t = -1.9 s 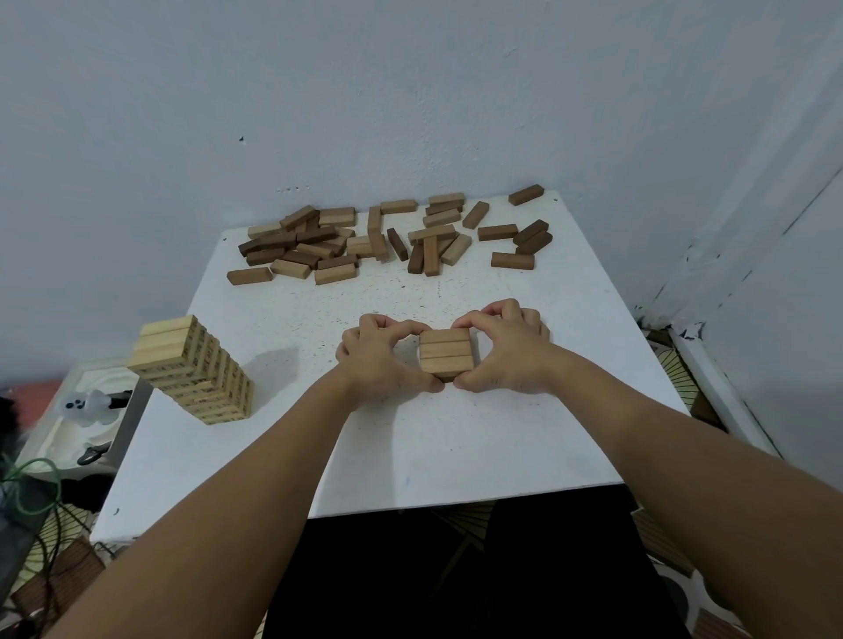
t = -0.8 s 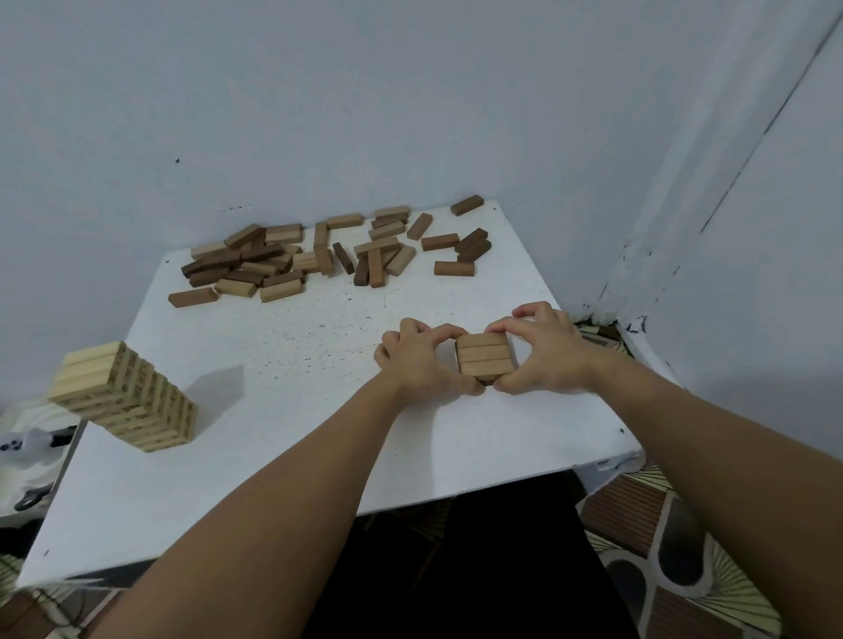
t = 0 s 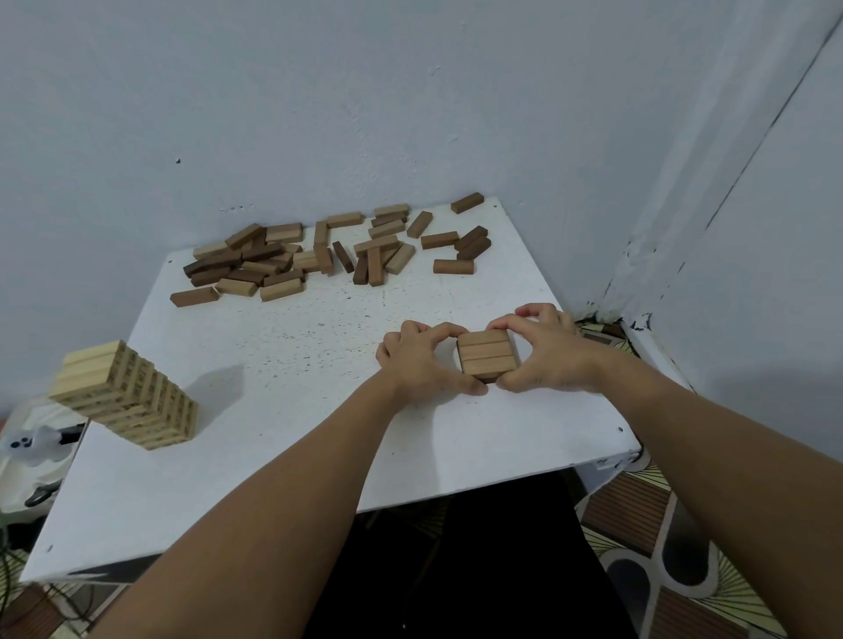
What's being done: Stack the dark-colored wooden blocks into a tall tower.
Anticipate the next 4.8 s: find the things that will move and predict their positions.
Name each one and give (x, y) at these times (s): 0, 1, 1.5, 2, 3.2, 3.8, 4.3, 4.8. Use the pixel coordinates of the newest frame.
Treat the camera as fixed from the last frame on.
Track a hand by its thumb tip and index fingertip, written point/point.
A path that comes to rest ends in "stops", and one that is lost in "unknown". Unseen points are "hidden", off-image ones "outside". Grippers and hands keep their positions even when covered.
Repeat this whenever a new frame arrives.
dark brown wooden block: (361, 267) (361, 267) (361, 267) (360, 268) (351, 292) (354, 310) (333, 395) (333, 391)
reddish-brown wooden block: (374, 266) (374, 266) (374, 266) (374, 269) (368, 293) (367, 309) (346, 388) (350, 387)
light tan wooden block: (400, 258) (400, 258) (400, 258) (400, 258) (399, 258) (380, 300) (365, 383) (371, 384)
left hand: (489, 382)/(471, 333) (343, 300)/(338, 287) (360, 303)/(353, 274) (363, 306)/(354, 275) (352, 298)/(362, 281) (365, 324)/(363, 303) (350, 411)/(342, 379) (353, 422)/(343, 358)
right hand: (503, 384)/(487, 330) (402, 305)/(396, 275) (382, 297)/(372, 264) (382, 298)/(379, 269) (398, 292)/(388, 263) (386, 311)/(380, 313) (370, 390)/(362, 390) (367, 415)/(364, 347)

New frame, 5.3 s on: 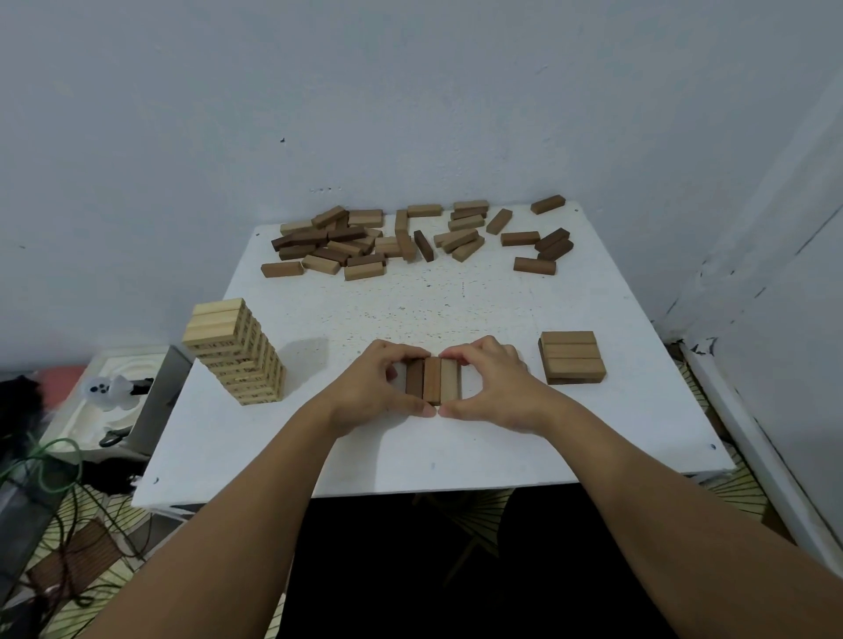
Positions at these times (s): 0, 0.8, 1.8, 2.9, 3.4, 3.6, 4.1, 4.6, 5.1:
dark brown wooden block: (415, 379) (416, 383) (417, 383) (552, 340) (562, 344) stops
reddish-brown wooden block: (432, 379) (433, 383) (434, 383) (571, 342) (582, 346) stops
light tan wooden block: (449, 379) (451, 384) (452, 383) (591, 342) stops
left hand: (436, 410)/(431, 355) (436, 415)/(432, 358) (434, 415)/(432, 361) (576, 375)/(569, 315) (584, 373)/(575, 322) (580, 371)/(570, 321) (574, 391)/(551, 317) (564, 387)/(563, 336) (570, 387)/(567, 336)
right hand: (438, 405)/(440, 349) (441, 408)/(437, 354) (440, 410)/(438, 351) (583, 373)/(574, 313) (593, 375)/(582, 320) (591, 373)/(579, 319) (588, 380)/(586, 311) (592, 379)/(587, 323) (591, 378)/(587, 324)

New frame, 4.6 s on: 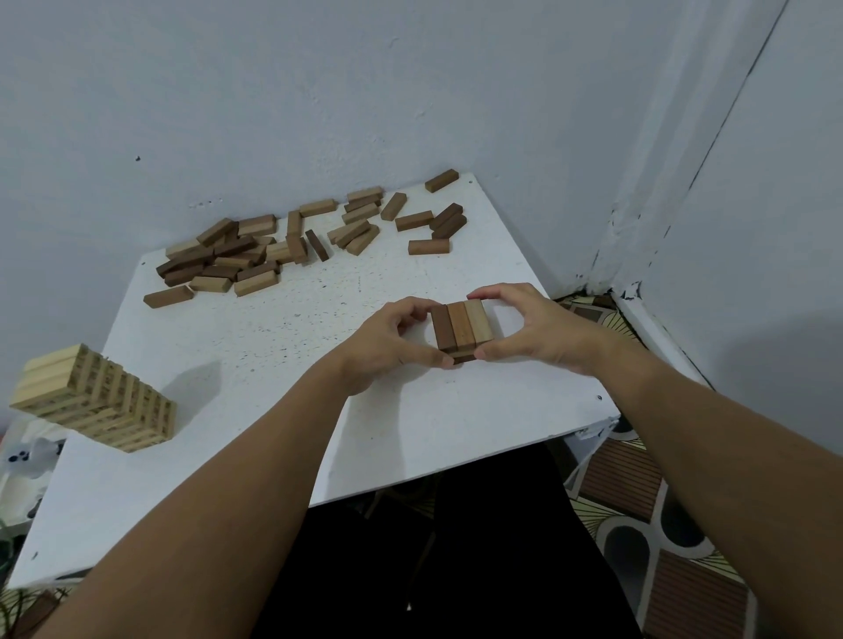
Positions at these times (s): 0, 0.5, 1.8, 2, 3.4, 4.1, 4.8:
medium brown wooden block: (428, 246) (428, 246) (428, 246) (428, 246) (408, 253) (380, 266) (298, 347)
dark brown wooden block: (449, 228) (449, 228) (449, 228) (449, 228) (443, 233) (404, 274) (313, 359)
dark brown wooden block: (445, 216) (445, 216) (445, 216) (445, 216) (440, 219) (398, 252) (326, 340)
left hand: (452, 368)/(449, 315) (455, 367)/(452, 315) (462, 364)/(451, 316) (462, 365)/(451, 316) (406, 254)/(401, 257) (377, 263)/(377, 255) (298, 354)/(292, 357)
right hand: (478, 354)/(468, 299) (478, 353)/(469, 300) (476, 355)/(466, 298) (474, 357)/(466, 296) (462, 231)/(439, 213) (391, 265)/(410, 261) (311, 340)/(335, 333)

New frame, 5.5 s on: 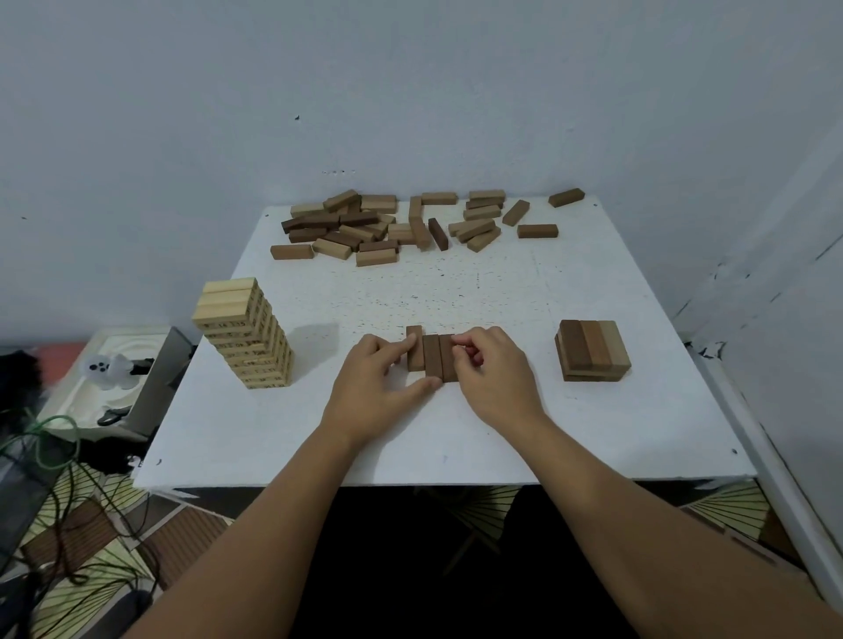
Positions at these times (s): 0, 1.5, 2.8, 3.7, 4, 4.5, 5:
medium brown wooden block: (415, 348) (415, 353) (422, 338) stops
dark brown wooden block: (448, 357) (447, 364) (431, 365) (433, 360) stops
left hand: (438, 377)/(415, 335) (436, 384)/(419, 340) (420, 376)/(403, 328) (425, 375)/(412, 348) (421, 371)/(405, 344) (419, 368)/(393, 333) (419, 375)/(387, 324)
right hand: (458, 348)/(451, 344) (446, 342)/(443, 335) (448, 345)/(451, 336) (476, 348)/(465, 361) (471, 346)/(461, 357) (466, 347)/(461, 343) (457, 358)/(464, 318)

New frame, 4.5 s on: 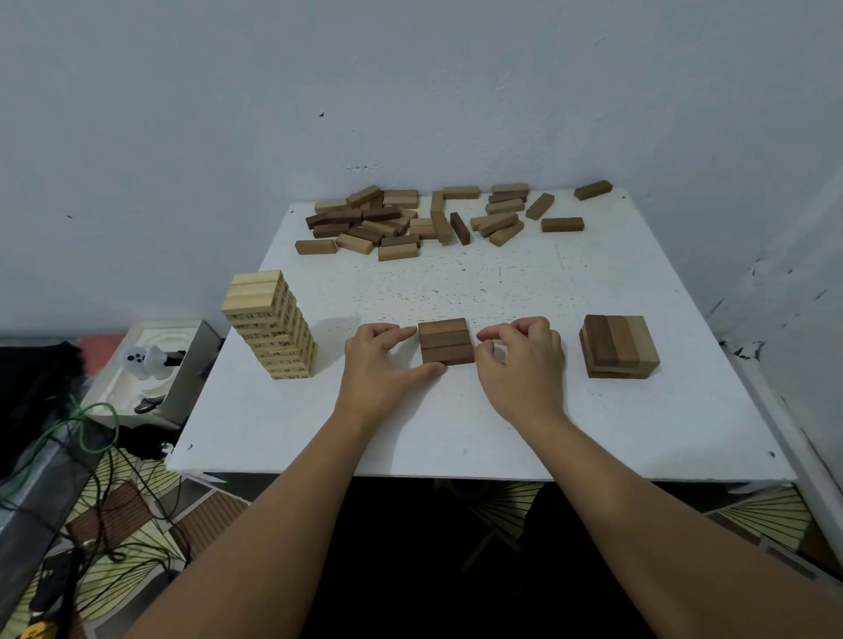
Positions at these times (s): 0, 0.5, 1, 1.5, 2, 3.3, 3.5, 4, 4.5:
medium brown wooden block: (443, 325) (443, 325) (443, 325) (444, 327) (443, 326) (600, 293) (631, 306) (632, 314) (630, 315)
dark brown wooden block: (445, 339) (445, 339) (445, 338) (445, 338) (446, 338) (597, 308) (629, 321) (630, 327) (629, 329)
dark brown wooden block: (448, 353) (448, 353) (447, 353) (448, 353) (447, 353) (593, 326) (625, 338) stops
left hand: (439, 361)/(414, 327) (439, 369)/(408, 317) (442, 367)/(417, 317) (443, 366)/(421, 318) (446, 368)/(425, 314) (591, 337)/(575, 283) (619, 349)/(610, 300) (622, 351)/(608, 305) (622, 357)/(603, 306)
right hand: (487, 341)/(481, 337) (478, 352)/(485, 312) (479, 350)/(473, 337) (479, 349)/(475, 337) (461, 369)/(475, 306) (609, 333)/(611, 278) (643, 347)/(641, 289) (645, 350)/(639, 299) (644, 356)/(638, 304)

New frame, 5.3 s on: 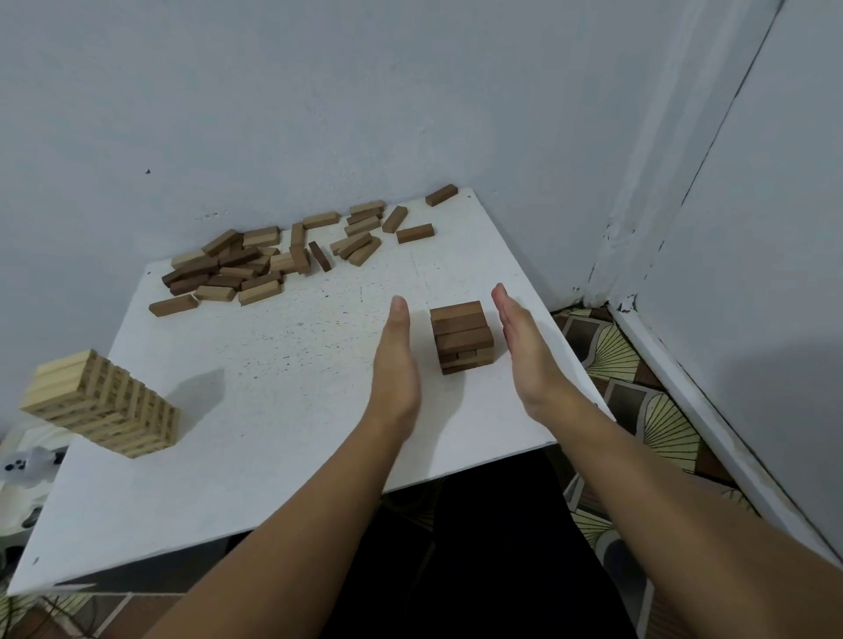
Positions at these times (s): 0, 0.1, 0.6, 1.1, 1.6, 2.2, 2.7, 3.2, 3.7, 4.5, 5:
left hand: (401, 298)/(396, 296) (401, 295)/(397, 289) (408, 310)/(445, 298) (401, 321)/(401, 313) (402, 333)/(431, 329) (455, 354)/(428, 302) (402, 282)/(422, 281) (405, 288)/(428, 292) (395, 291)/(415, 293) (368, 258)/(355, 235) (366, 260)/(344, 244)
right hand: (505, 297)/(495, 286) (505, 295)/(490, 285) (495, 301)/(470, 303) (506, 305)/(507, 291) (512, 353)/(495, 313) (485, 331)/(488, 281) (504, 281)/(484, 276) (499, 291)/(477, 287) (506, 285)/(484, 278) (401, 250)/(397, 232) (382, 249)/(372, 231)

